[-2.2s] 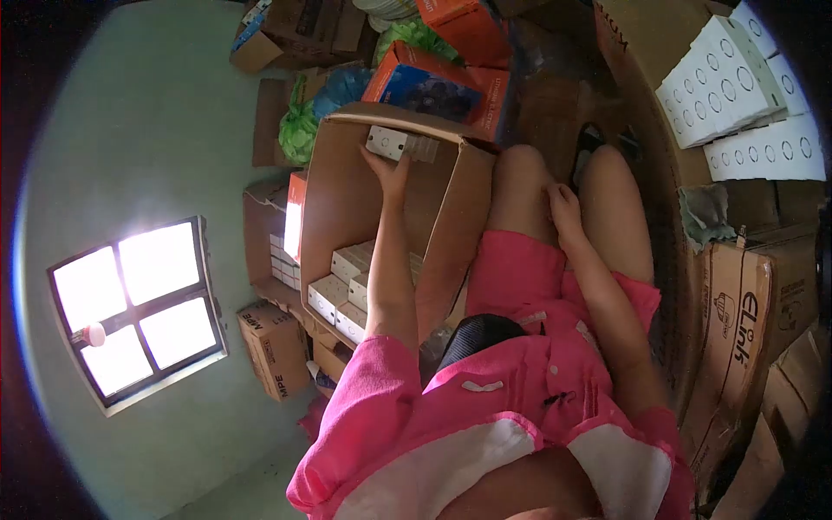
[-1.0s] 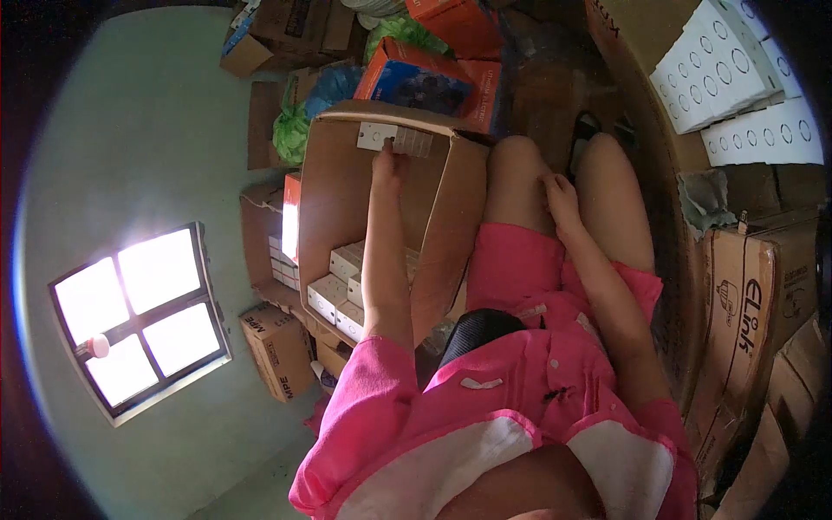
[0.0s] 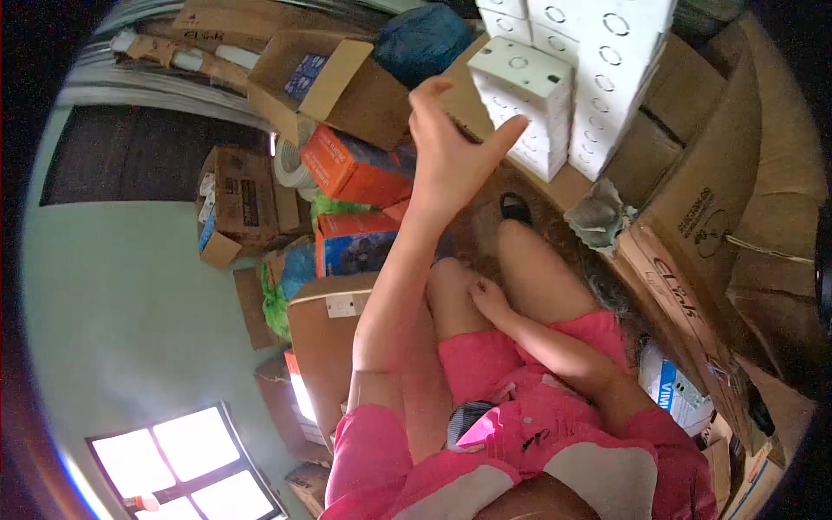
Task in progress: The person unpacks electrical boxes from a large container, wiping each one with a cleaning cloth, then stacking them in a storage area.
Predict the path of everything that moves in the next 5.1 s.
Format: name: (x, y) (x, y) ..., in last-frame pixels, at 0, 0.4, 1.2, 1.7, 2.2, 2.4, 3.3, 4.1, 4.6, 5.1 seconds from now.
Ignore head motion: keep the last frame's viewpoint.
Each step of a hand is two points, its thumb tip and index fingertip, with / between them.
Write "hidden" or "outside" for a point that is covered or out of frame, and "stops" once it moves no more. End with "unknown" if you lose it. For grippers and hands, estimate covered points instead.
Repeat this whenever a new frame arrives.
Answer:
white plastic electrical box: (520, 73) (473, 85) (334, 312) (330, 314) (330, 313) (328, 312) (335, 307) stops
white plastic electrical box: (519, 103) (519, 103) (519, 103) (519, 103) (519, 103) (519, 103) (519, 103) (514, 94) (316, 324) (322, 312)
left hand: (518, 126)/(446, 82) (502, 114)/(420, 81) (349, 315)/(322, 316) (348, 317)/(328, 308) (348, 319)/(332, 311) (347, 316)/(331, 309) (317, 319)/(315, 323) (546, 124)/(459, 64) (333, 323)/(301, 330) (341, 316)/(313, 318)

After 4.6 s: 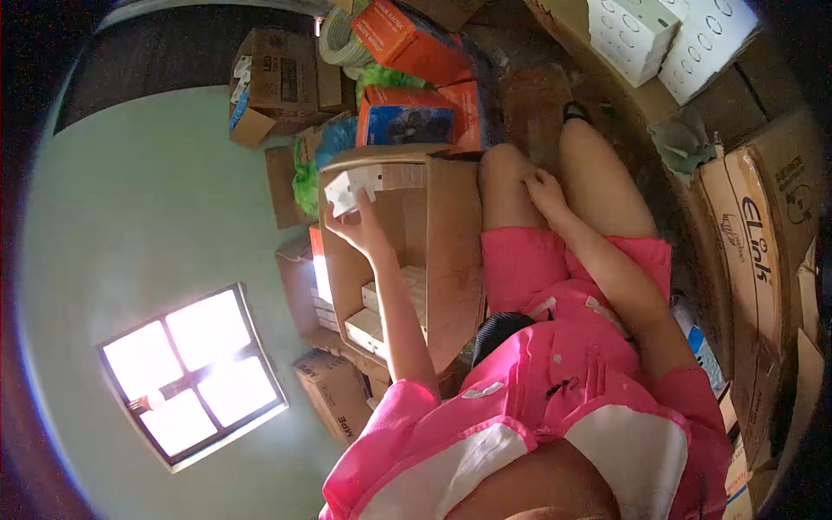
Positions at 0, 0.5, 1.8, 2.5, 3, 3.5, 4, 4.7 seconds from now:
white plastic electrical box: (642, 16) (642, 16) (642, 16) (338, 185) stops
white plastic electrical box: (623, 35) (623, 35) (623, 35) (623, 35) (623, 35) (623, 35) (620, 18) (603, 24)
left hand: (370, 188)/(331, 196) (378, 186)/(346, 188) (669, 58)/outside (355, 193)/(323, 190) (362, 185)/(333, 182) (351, 227)/(353, 220) (376, 228)/(391, 232) (396, 225)/(406, 231)
right hand: (526, 175)/(522, 178) (531, 173)/(529, 179) (529, 177)/(528, 176) (526, 174)/(523, 177) (539, 175)/(536, 176) (613, 63)/(628, 34) (617, 47)/(625, 21) (607, 57)/(604, 21)

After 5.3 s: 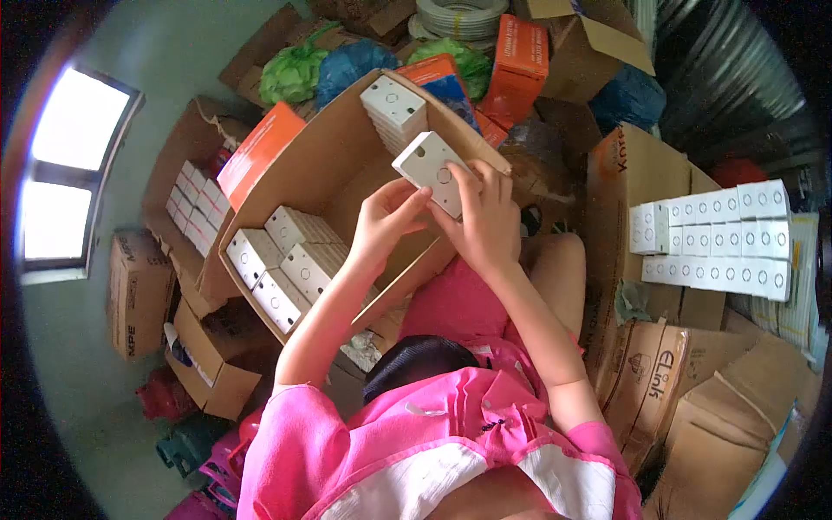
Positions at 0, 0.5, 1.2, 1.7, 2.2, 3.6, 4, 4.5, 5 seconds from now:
white plastic electrical box: (435, 172) (428, 202) (436, 174) (474, 171) (474, 171) hidden hidden hidden hidden
white plastic electrical box: (655, 227) (655, 227) (655, 227) (655, 227) (668, 231) (439, 166) (447, 165) stops
left hand: (424, 190)/(426, 186) (424, 204)/(420, 205) (429, 168)/(417, 167) (635, 173)/(637, 152) (663, 256)/(665, 202) (452, 186)/(423, 162) (429, 203)/(416, 191) (628, 208)/(626, 168) (649, 258)/(651, 203)
right hand: (438, 204)/(454, 161) (499, 251)/(508, 227) (549, 264)/(576, 243) (560, 247)/(587, 239) (567, 249)/(587, 247) (562, 244)/(588, 237) (563, 244)/(588, 237) (564, 247)/(591, 240) (570, 244)/(595, 240)

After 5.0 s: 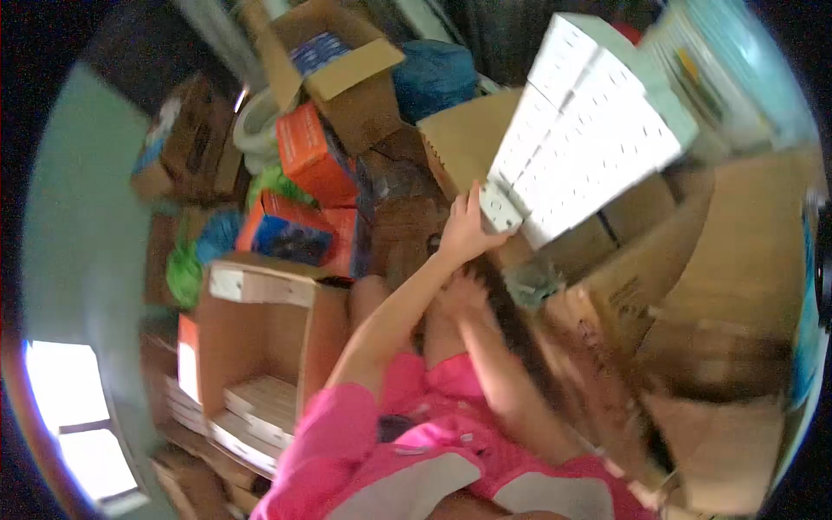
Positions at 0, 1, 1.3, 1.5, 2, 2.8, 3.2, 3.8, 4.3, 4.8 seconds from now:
white plastic electrical box: (499, 208) (294, 306) (290, 305) (289, 299) (289, 302) (289, 302) (289, 302) (289, 302) (289, 302) hidden
white plastic electrical box: (663, 130) (663, 130) (663, 130) (663, 130) (663, 130) (667, 124) (655, 112) (312, 256) (297, 303) (314, 290)
left hand: (509, 235)/(471, 183) (320, 317)/(282, 302) (319, 309)/(280, 296) (321, 298)/(283, 288) (325, 290)/(293, 280) (331, 329)/(303, 301) (330, 334)/(310, 304) outside outside outside
right hand: (433, 280)/(459, 254) (427, 285)/(449, 257) (421, 287)/(444, 257) (421, 287)/(445, 257) (417, 291)/(442, 260) (663, 137)/(736, 139) (652, 114)/(714, 105) (250, 319)/(290, 244) (256, 310)/(274, 301) (285, 280)/(293, 281)

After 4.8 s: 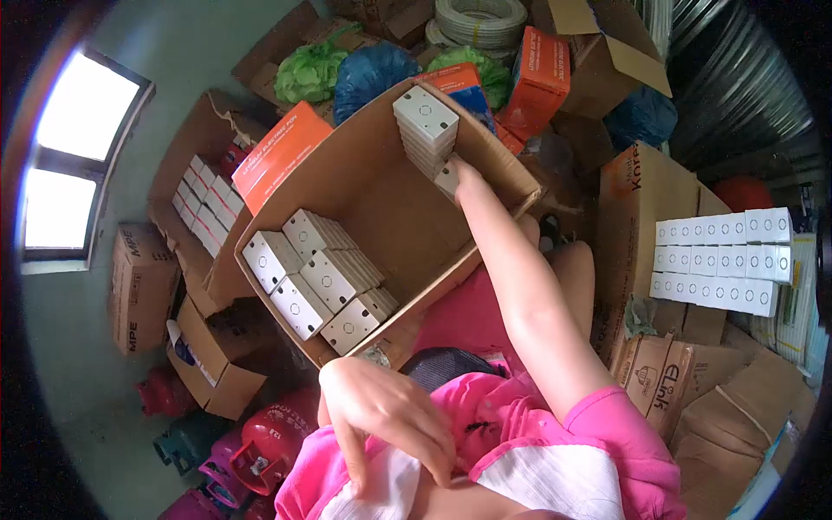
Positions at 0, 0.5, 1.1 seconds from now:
left hand: (362, 499)/(436, 478) (364, 487)/(408, 467) (379, 498)/(443, 478)
right hand: (448, 152)/(448, 158) (466, 157)/(463, 157) (479, 155)/(465, 150)

